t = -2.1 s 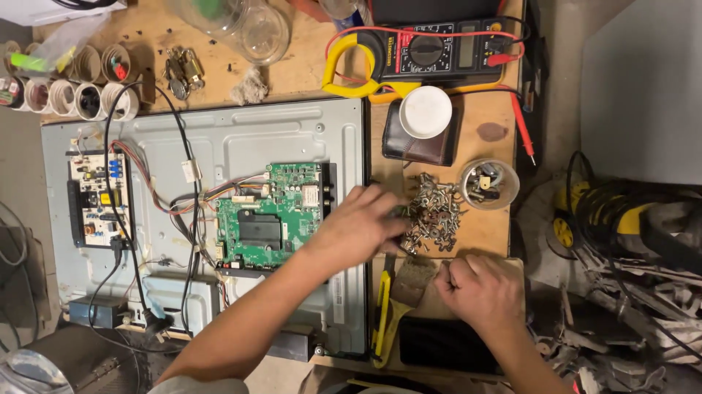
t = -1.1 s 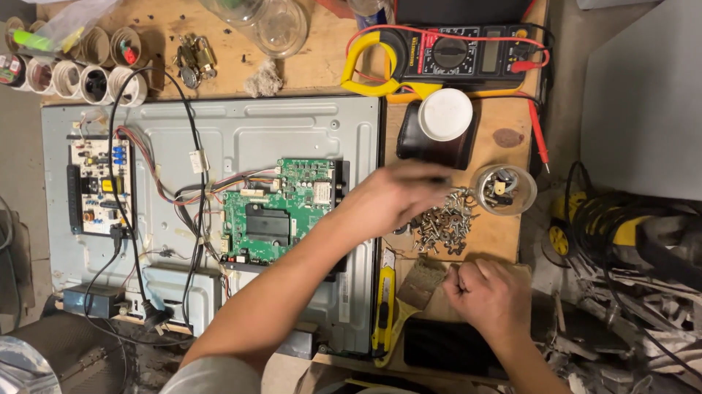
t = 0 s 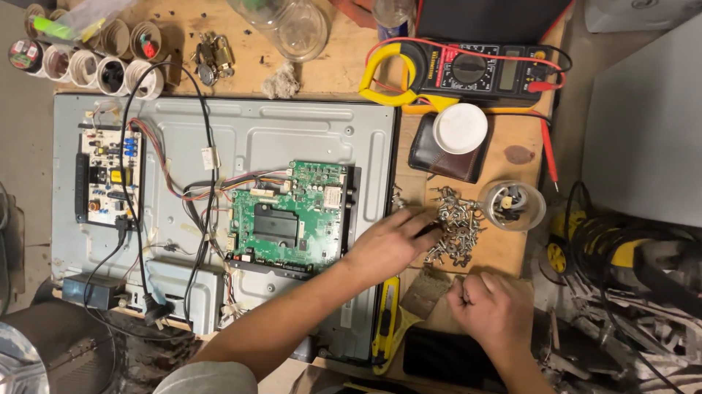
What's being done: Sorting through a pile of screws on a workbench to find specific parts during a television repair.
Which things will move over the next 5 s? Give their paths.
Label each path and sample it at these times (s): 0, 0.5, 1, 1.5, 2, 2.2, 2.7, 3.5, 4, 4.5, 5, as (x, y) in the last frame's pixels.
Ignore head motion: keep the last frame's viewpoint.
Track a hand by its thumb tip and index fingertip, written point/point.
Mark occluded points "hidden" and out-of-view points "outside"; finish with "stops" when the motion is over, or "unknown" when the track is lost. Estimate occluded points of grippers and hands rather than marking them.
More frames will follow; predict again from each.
pile of screws and washers: (455, 228) (455, 228) (455, 228) (455, 228) (455, 228) (455, 228) (455, 228) (455, 228) (455, 228) (470, 236) (464, 238)
left hand: (420, 242)/(438, 226) (471, 215)/(479, 201) (510, 221)/(540, 204) (401, 197)/(406, 190) (422, 198)/(442, 178) (496, 217)/(512, 211) (393, 185)/(404, 173) (397, 183)/(405, 172) (496, 227)/(510, 211) (488, 269)/(484, 191) (455, 245)/(468, 222)

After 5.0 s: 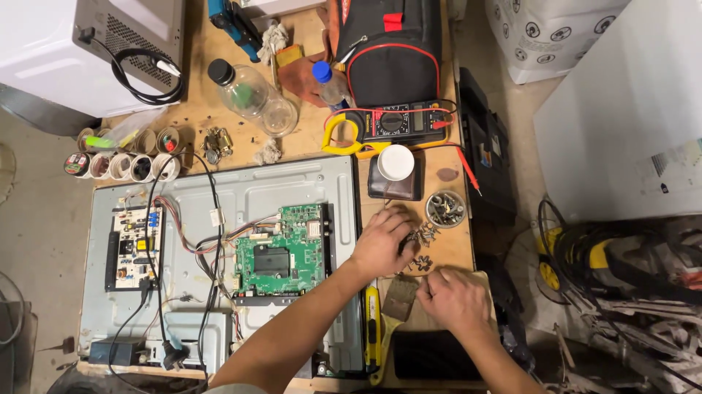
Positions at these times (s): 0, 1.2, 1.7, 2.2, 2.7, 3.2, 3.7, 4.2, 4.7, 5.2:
pile of screws and washers: (418, 238) (400, 235) (407, 243) (415, 248) (415, 248) (415, 248) (419, 244) (415, 241) (410, 237) (402, 240)
left hand: (411, 243)/(417, 223) (393, 244)/(406, 214) (395, 239)/(411, 229) (424, 217)/(438, 211) (442, 218)/(450, 219) (433, 221)/(420, 211) (429, 255)/(431, 227) (427, 245)/(421, 221) (426, 247)/(403, 215) (417, 262)/(401, 217)

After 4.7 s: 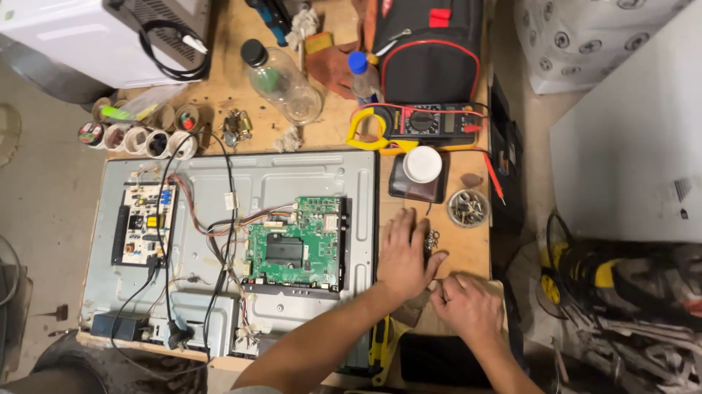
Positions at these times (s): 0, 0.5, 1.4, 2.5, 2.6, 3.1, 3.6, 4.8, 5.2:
pile of screws and washers: (430, 241) (422, 244) (437, 245) (442, 251) (442, 251) (442, 251) (442, 251) (436, 239) (438, 238)
left hand: (444, 252)/(423, 218) (433, 266)/(421, 219) (440, 238)/(428, 234) (493, 218)/(491, 206) (494, 220)/(492, 210) (491, 230)/(486, 186) (414, 208)/(410, 204) (461, 252)/(431, 208) (439, 237)/(436, 224)

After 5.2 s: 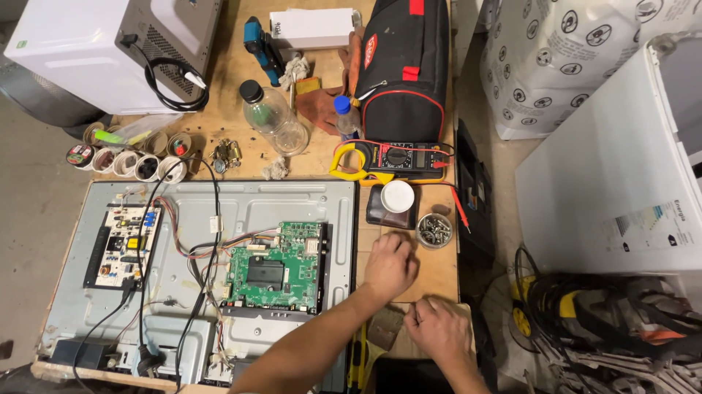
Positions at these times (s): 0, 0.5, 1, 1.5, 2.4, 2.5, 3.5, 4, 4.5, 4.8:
left hand: (413, 259)/(410, 248) (423, 276)/(411, 240) (388, 283)/(400, 240) (410, 283)/(418, 252) (406, 245)/(429, 230) (430, 239)/(440, 233) (376, 272)/(405, 251) (387, 255)/(403, 232) (400, 261)/(404, 232) (408, 272)/(413, 247)

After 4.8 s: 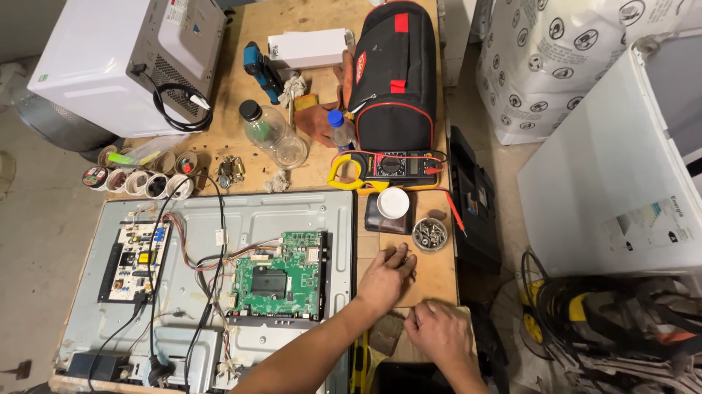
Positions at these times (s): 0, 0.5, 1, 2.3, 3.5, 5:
left hand: (407, 279)/(412, 255) (396, 265)/(404, 257) (425, 239)/(432, 237) (408, 269)/(412, 260) (398, 259)/(409, 245) (392, 267)/(399, 253)

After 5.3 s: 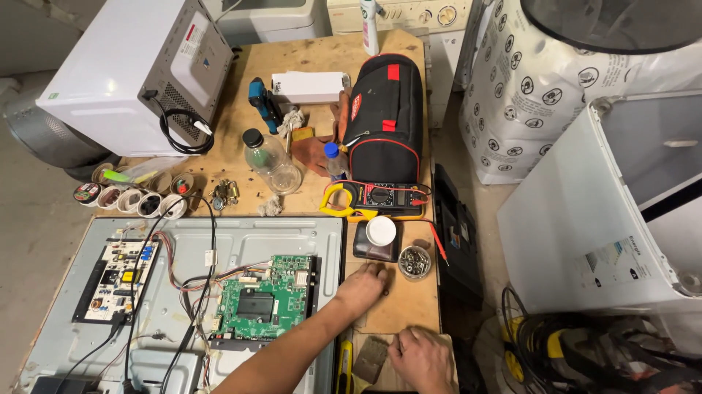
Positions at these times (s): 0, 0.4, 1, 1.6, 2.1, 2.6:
white plastic jar lid: (381, 231) (381, 231) (381, 231) (381, 231) (385, 231) (420, 260)
left hand: (381, 286)/(381, 272) (381, 274)/(385, 266) (386, 292)/(383, 285) (390, 274)/(390, 268) (379, 249)/(383, 211) (429, 276)/(427, 237)

